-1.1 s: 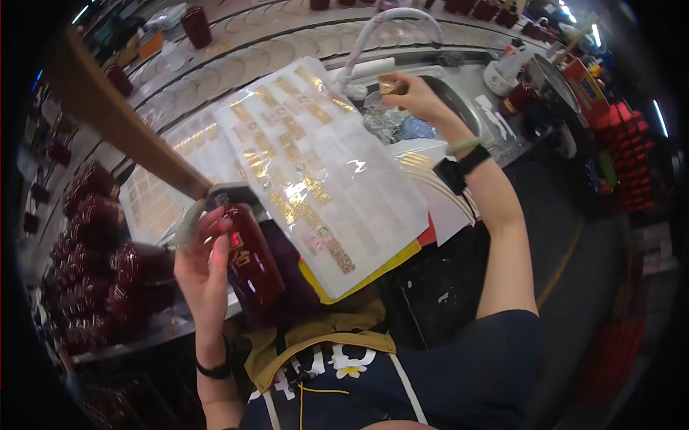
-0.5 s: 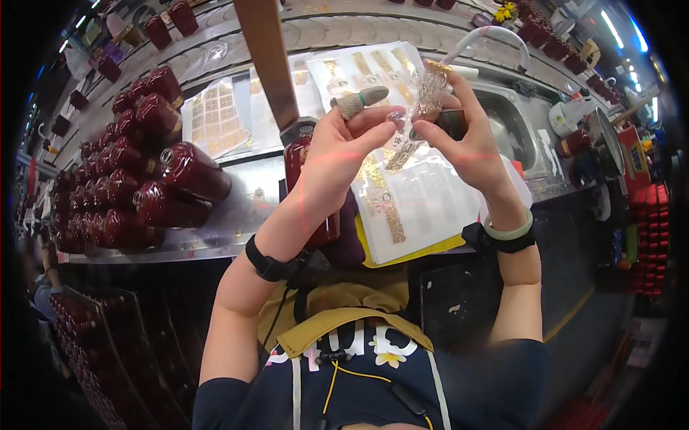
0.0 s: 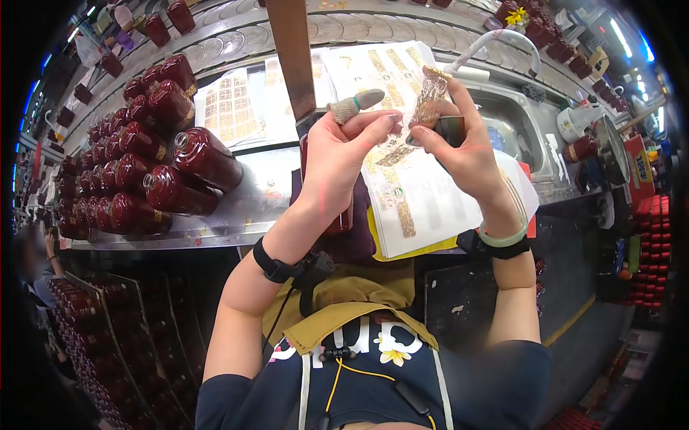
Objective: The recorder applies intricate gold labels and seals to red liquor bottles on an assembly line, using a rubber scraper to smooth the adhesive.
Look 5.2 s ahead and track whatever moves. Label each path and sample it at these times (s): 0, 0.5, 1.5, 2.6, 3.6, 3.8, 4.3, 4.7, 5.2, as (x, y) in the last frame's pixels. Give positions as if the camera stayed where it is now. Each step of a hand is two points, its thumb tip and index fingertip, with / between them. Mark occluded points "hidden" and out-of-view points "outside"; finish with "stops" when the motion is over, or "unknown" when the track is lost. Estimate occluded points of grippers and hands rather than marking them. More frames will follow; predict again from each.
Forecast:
gold label strip with round green emblem: (415, 129) (367, 180) (346, 217) (333, 206) (332, 197) stops
dark green rubber scraper: (450, 130) (393, 164) (392, 209) (392, 195) (386, 193) stops
left hand: (387, 119)/(382, 99) (354, 164)/(338, 100) (307, 220)/(301, 208) (293, 209)/(289, 187) (316, 204)/(304, 178) (323, 224)/(302, 177) (308, 198)/(304, 181) stops
right hand: (416, 133)/(432, 78) (381, 178)/(371, 90) (374, 220)/(373, 217) (370, 204)/(372, 200) (358, 196)/(363, 196) stops

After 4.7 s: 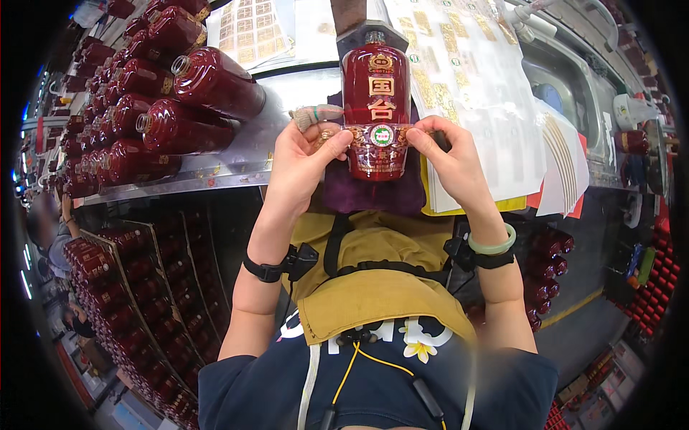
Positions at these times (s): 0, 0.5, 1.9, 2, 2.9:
dark green rubber scraper: (440, 140) (441, 139) (453, 99) (407, 106) (411, 161)
left hand: (346, 134)/(340, 111) (347, 132)/(342, 111) (370, 150)/(340, 104) (372, 148)/(343, 107) (361, 158)/(339, 108)
right hand: (410, 132)/(409, 138) (409, 132)/(408, 136) (464, 102)/(452, 75) (435, 116)/(408, 87) (423, 192)/(410, 187)

